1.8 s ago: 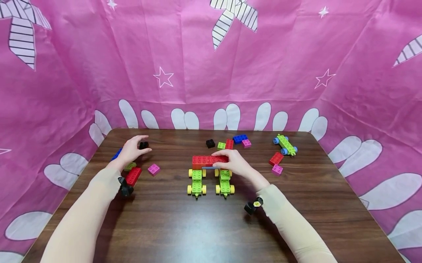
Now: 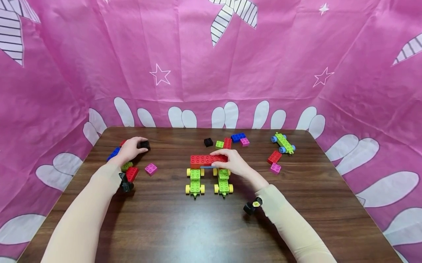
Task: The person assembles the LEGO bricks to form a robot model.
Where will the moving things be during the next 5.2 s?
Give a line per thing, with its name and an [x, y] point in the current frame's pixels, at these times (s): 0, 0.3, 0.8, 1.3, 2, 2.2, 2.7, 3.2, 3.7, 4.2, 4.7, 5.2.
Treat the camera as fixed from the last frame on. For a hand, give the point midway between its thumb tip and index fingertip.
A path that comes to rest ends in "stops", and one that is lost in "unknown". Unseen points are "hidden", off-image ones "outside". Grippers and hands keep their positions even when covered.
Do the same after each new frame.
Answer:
black square brick: [144, 145] [146, 145] [150, 144] [162, 144] [179, 151] [183, 153] [187, 156] stops
left hand: [148, 145] [150, 145] [154, 145] [167, 144] [185, 152] [188, 154] [194, 158] stops

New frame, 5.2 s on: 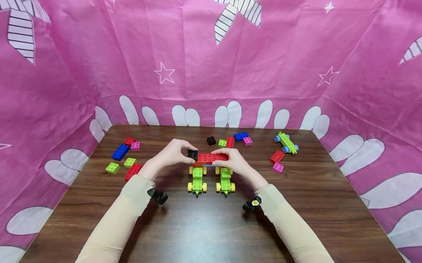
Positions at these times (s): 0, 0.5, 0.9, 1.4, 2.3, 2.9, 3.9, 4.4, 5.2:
black square brick: [193, 154] [192, 154] [192, 154] [192, 155] [192, 155] [187, 157] [176, 159] stops
red and green wheeled LEGO robot assembly: [211, 169] [211, 169] [212, 170] [211, 170] [211, 170] [206, 171] [196, 174] stops
left hand: [199, 157] [199, 157] [199, 157] [199, 159] [198, 160] [193, 162] [182, 164] [188, 160] [193, 163]
right hand: [215, 158] [215, 159] [220, 157] [230, 159] [233, 161] [226, 162] [217, 165] [219, 163] [223, 150]

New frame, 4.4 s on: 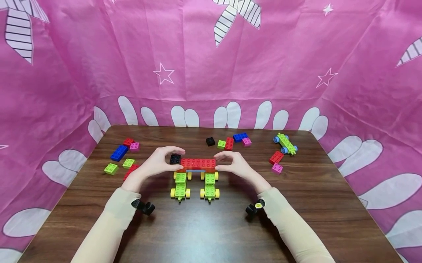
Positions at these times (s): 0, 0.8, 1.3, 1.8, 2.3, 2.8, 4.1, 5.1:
black square brick: [210, 142] [210, 142] [210, 142] [210, 142] [210, 142] [211, 141] [214, 139] [220, 150]
left hand: [187, 161] [192, 164] [192, 164] [193, 164] [193, 164] [193, 164] [193, 164] [200, 162]
right hand: [219, 163] [223, 151] [220, 143] [218, 139] [215, 139] [214, 141] [218, 141] [222, 151]

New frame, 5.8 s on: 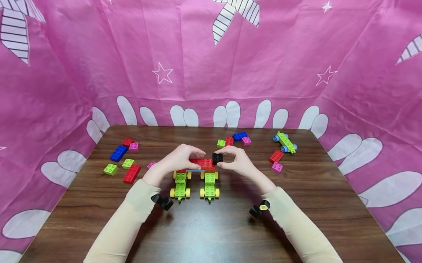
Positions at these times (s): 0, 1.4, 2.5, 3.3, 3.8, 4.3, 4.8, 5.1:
left hand: [207, 162] [207, 162] [207, 162] [207, 163] [207, 163] [206, 163] [197, 163] [189, 164]

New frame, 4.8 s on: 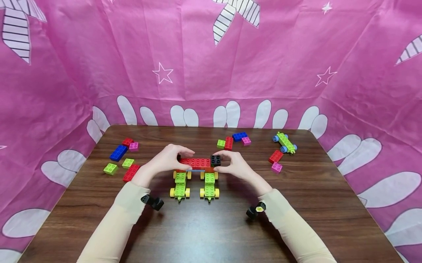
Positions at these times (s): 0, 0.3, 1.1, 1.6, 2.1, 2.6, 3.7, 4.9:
black square brick: [179, 158] [179, 158] [175, 159] [179, 160] [185, 160] [188, 159] stops
black square brick: [216, 160] [215, 160] [216, 160] [220, 160] [225, 160] [229, 160] stops
red and green wheeled LEGO robot assembly: [195, 174] [195, 174] [195, 174] [199, 174] [205, 174] [208, 174] stops
left hand: [197, 163] [189, 164] [184, 166] [189, 166] [194, 165] [197, 165] [197, 166] [182, 161]
right hand: [217, 164] [217, 165] [218, 164] [222, 164] [227, 164] stops

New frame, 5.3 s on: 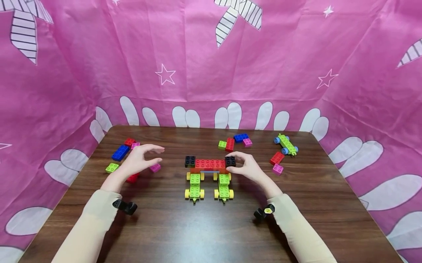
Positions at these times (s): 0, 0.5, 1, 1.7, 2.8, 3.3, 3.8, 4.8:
lime green square brick: [112, 168] [112, 168] [112, 168] [113, 168] [117, 162] [144, 154] [170, 147] [202, 153]
left hand: [164, 155] [133, 153] [114, 161] [113, 168] [119, 164] [149, 156] [176, 149] [208, 157]
right hand: [230, 164] [231, 164] [231, 164] [231, 164] [231, 164] [230, 162] [227, 155] [211, 154]

